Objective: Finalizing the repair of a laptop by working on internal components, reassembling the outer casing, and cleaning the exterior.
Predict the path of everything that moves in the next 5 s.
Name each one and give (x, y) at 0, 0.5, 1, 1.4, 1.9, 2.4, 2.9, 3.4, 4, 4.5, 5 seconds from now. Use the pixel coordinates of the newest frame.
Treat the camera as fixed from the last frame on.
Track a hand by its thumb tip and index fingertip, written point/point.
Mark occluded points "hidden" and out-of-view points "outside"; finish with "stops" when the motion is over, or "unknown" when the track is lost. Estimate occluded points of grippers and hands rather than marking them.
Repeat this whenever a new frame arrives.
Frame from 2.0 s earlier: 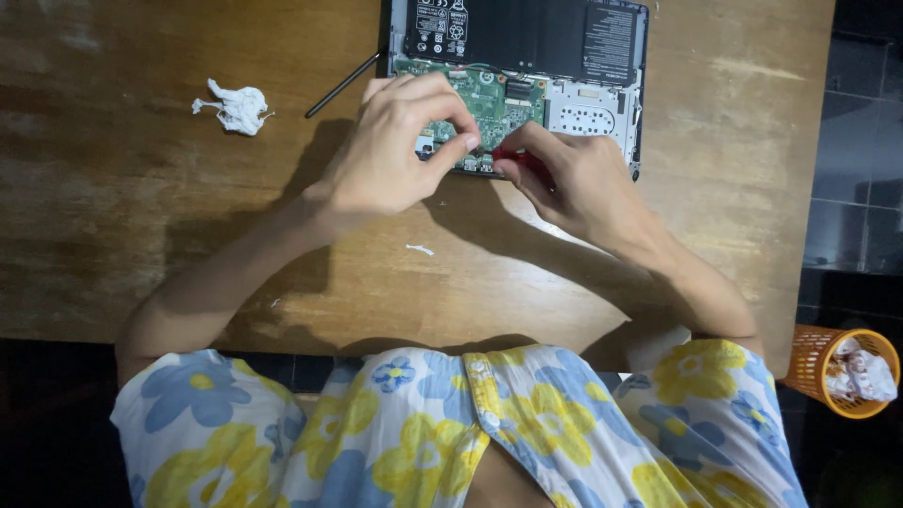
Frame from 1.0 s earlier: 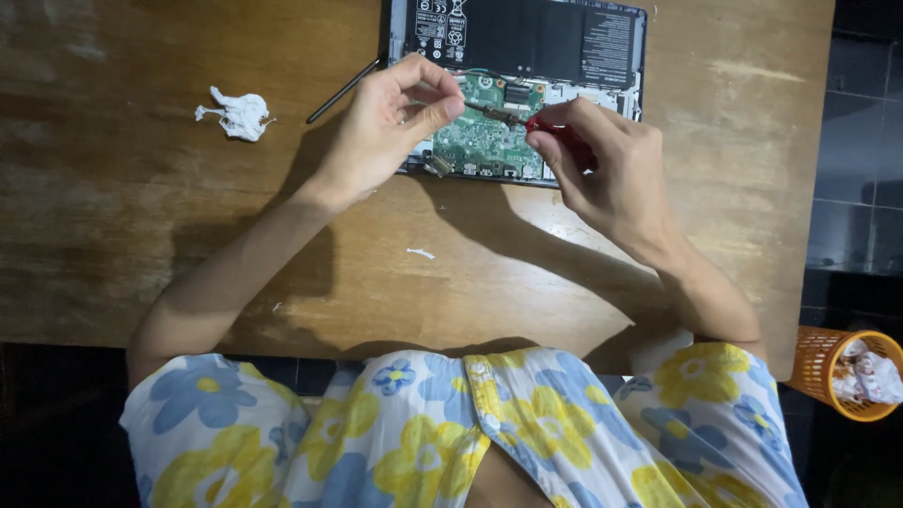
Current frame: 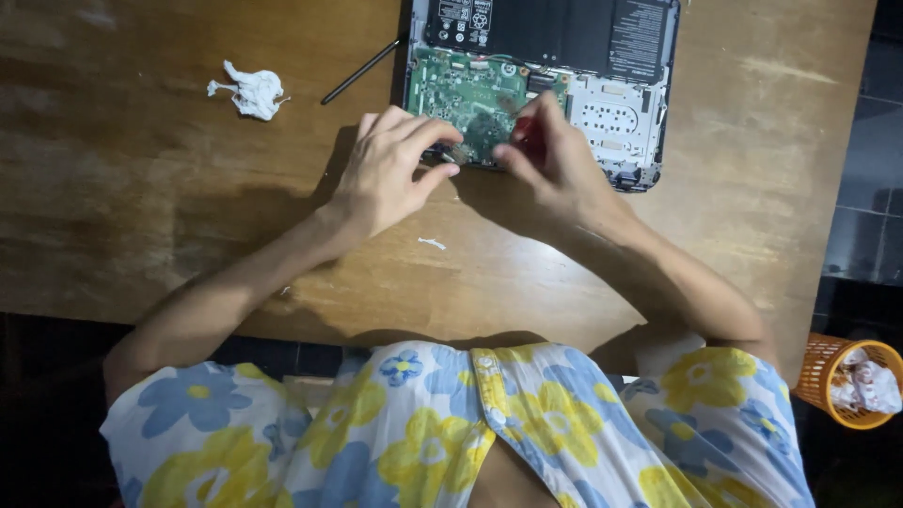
red-handled screwdriver: (522, 130) (472, 142) (464, 150) (463, 136) (498, 120) (568, 129) (623, 112) (642, 102) (638, 108) (669, 97) (701, 81)
left hand: (454, 167)/(457, 143) (434, 144)/(433, 134) (423, 150)/(426, 142) (429, 137)/(427, 124) (430, 129)/(427, 122) (443, 149)/(441, 127) (441, 145)/(437, 131) (440, 148)/(436, 130) (433, 148)/(433, 128) (437, 151)/(431, 132) (438, 151)/(427, 133)
right hand: (499, 154)/(515, 136) (457, 153)/(474, 148) (460, 158)/(459, 150) (460, 137)/(459, 136) (469, 132)/(476, 117) (550, 133)/(562, 121) (619, 116)/(624, 111) (637, 105)/(642, 103) (634, 112)/(637, 107) (663, 100)/(666, 94) (698, 81)/(700, 80)

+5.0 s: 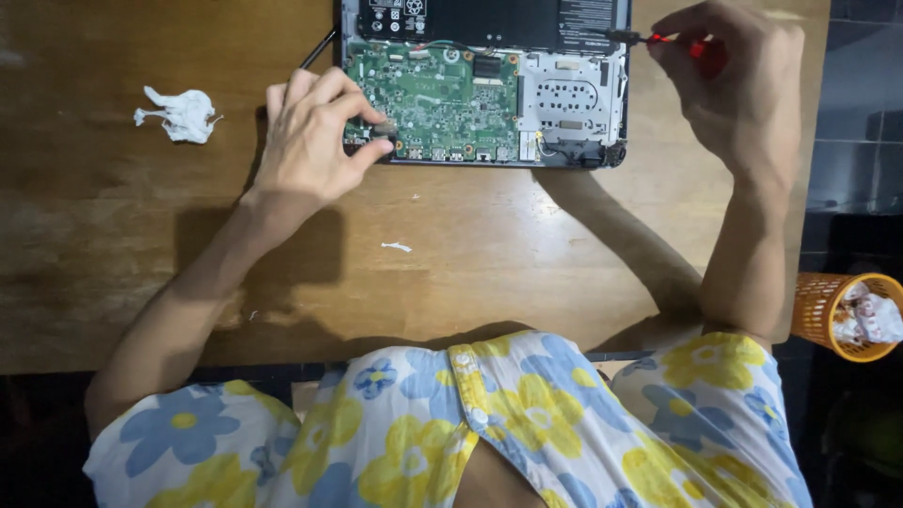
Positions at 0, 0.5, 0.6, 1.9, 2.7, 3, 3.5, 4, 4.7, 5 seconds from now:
red-handled screwdriver: (660, 40) (664, 54) (659, 51) (419, 110) (369, 125) hidden hidden hidden hidden (352, 70)
left hand: (389, 146)/(375, 128) (386, 143)/(374, 126) (388, 145)/(374, 124) (355, 157)/(339, 134) (359, 158)/(340, 138) (357, 158)/(341, 139) (356, 157)/(340, 142) (356, 156)/(343, 137) (356, 158)/(336, 131) (309, 137)/(295, 105)
right hand: (657, 40)/(659, 39) (662, 54)/(659, 53) (659, 55)/(657, 53) (415, 111)/(413, 107) (365, 122)/(372, 114) (350, 116)/(393, 111) (349, 101)/(369, 108) (342, 116)/(347, 78) (356, 119)/(390, 80) (342, 84)/(356, 74)

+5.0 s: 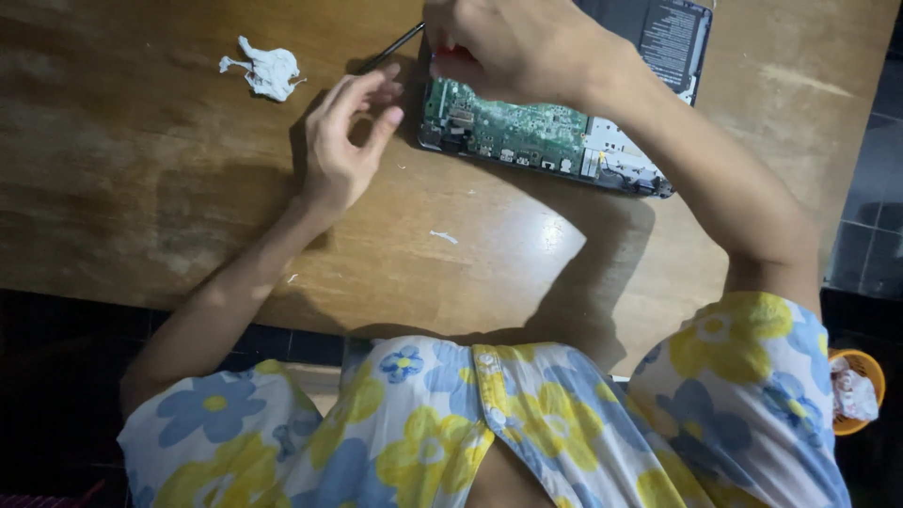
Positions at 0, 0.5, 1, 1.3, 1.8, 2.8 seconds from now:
red-handled screwdriver: (451, 54) (406, 54) (371, 48) (347, 67) (318, 43) (380, 70)
thin black brush: (395, 45) (395, 45) (395, 45) (395, 45) (417, 30) (457, 0)
left hand: (398, 109)/(390, 77) (361, 79)/(370, 71) (350, 74)/(347, 64) (310, 64)/(318, 66) (282, 52)/(284, 55) (371, 104)/(373, 95)
right hand: (439, 65)/(453, 58) (413, 62)/(420, 55) outside/(341, 4) (379, 38)/(375, 37) outside (445, 6)/(459, 28)

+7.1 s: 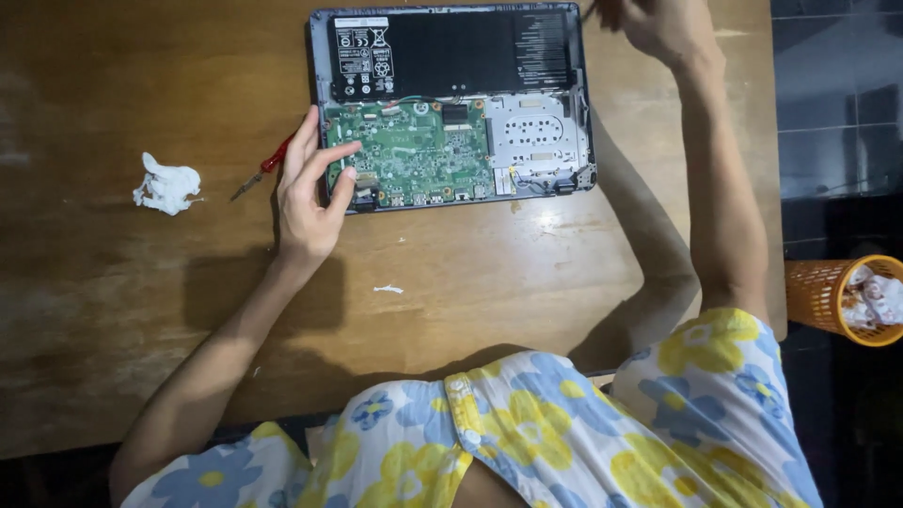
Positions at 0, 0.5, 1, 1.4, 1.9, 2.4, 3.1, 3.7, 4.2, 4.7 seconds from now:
thin black brush: (590, 10) (583, 79) (537, 128) (465, 139) (617, 60) (623, 64) hidden hidden hidden hidden
laptop: (451, 107) (451, 107) (451, 107) (451, 107) (452, 97) (458, 106) (455, 87) (438, 154) (446, 161) (438, 150)
left hand: (347, 169)/(357, 149) (347, 171)/(358, 149) (348, 170)/(358, 150) (348, 167)/(327, 125) (328, 113)/(308, 72) (357, 48)/(340, 32) (299, 65)/(297, 68) (279, 129)/(287, 129) (289, 143)/(294, 134) (304, 132)/(323, 132)
right hand: outside/(601, 25) (582, 59)/(581, 87) (521, 135)/(516, 155) (461, 131)/(460, 153) (599, 81)/(597, 84) (583, 100)/(604, 97) (593, 84)/(620, 90) (582, 36)/(586, 49) outside unknown

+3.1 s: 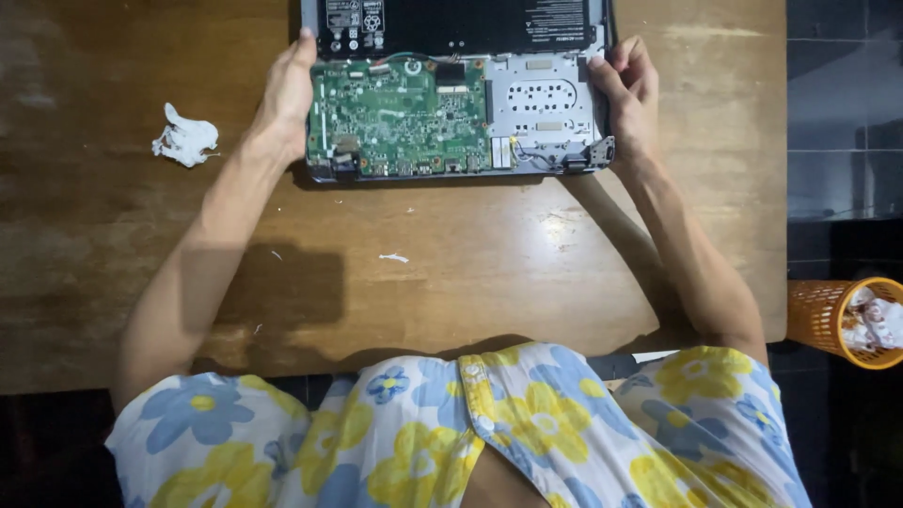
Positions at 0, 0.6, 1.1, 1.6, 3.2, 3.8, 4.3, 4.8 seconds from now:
laptop: (457, 65) (438, 131) (445, 138) (437, 130) (378, 114) stops
black laptop bottom cover: hidden (453, 8) (461, 3) hidden (424, 28) (477, 82) (443, 95) (436, 96)
left hand: (308, 35)/(306, 43) (285, 94)/(293, 99) (294, 108)/(299, 105) (309, 102)/(328, 106) outside/(391, 12) (286, 96)/(298, 82) (335, 148)/(314, 105) (334, 148)/(314, 104)
right hand: (591, 65)/(617, 72) (584, 27)/(587, 40) outside unknown

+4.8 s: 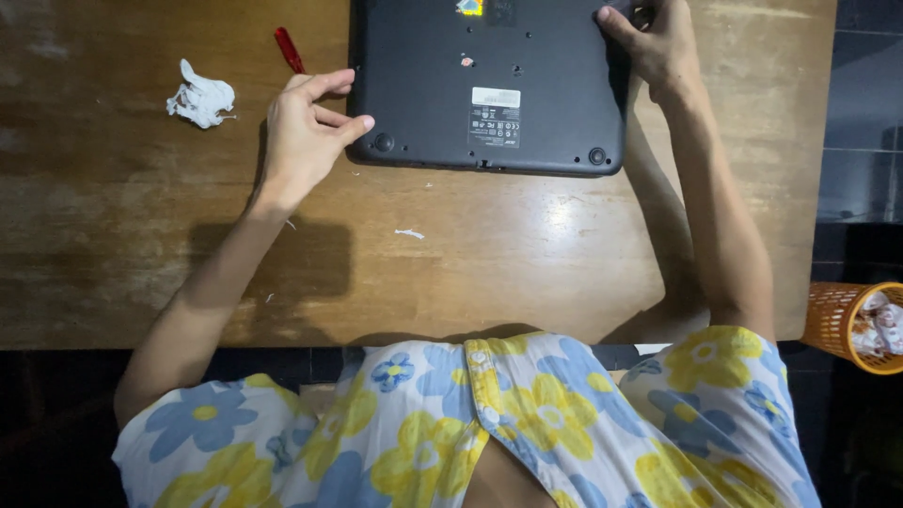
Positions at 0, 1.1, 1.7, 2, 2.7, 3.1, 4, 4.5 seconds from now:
thin black brush: hidden (324, 8) (291, 35) stops
laptop: (487, 168) (487, 168) (487, 168) (487, 168) (487, 168) (487, 168) (437, 81) (448, 77)
black laptop bottom cover: (490, 71) (452, 78) (452, 78) (452, 78) (452, 78) (452, 78) (405, 78) (424, 70)
crumpled white tissue: (202, 99) (202, 99) (309, 123) (398, 85) (342, 94) (351, 29) (365, 3) outside
left hand: (370, 122)/(352, 74) (240, 121)/(218, 79) (349, 111)/(302, 29) (350, 108)/(331, 31) (351, 123)/(322, 60) (343, 118)/(319, 72) (366, 133)/(337, 81) (407, 169)/(336, 84)
right hand: (600, 11)/(623, 7) (325, 83)/(327, 46) (343, 114)/(317, 88) (418, 66)/(417, 68) (362, 111)/(355, 101) (378, 37)/(371, 35) (400, 13)/(385, 7) (398, 3)/(408, 8)

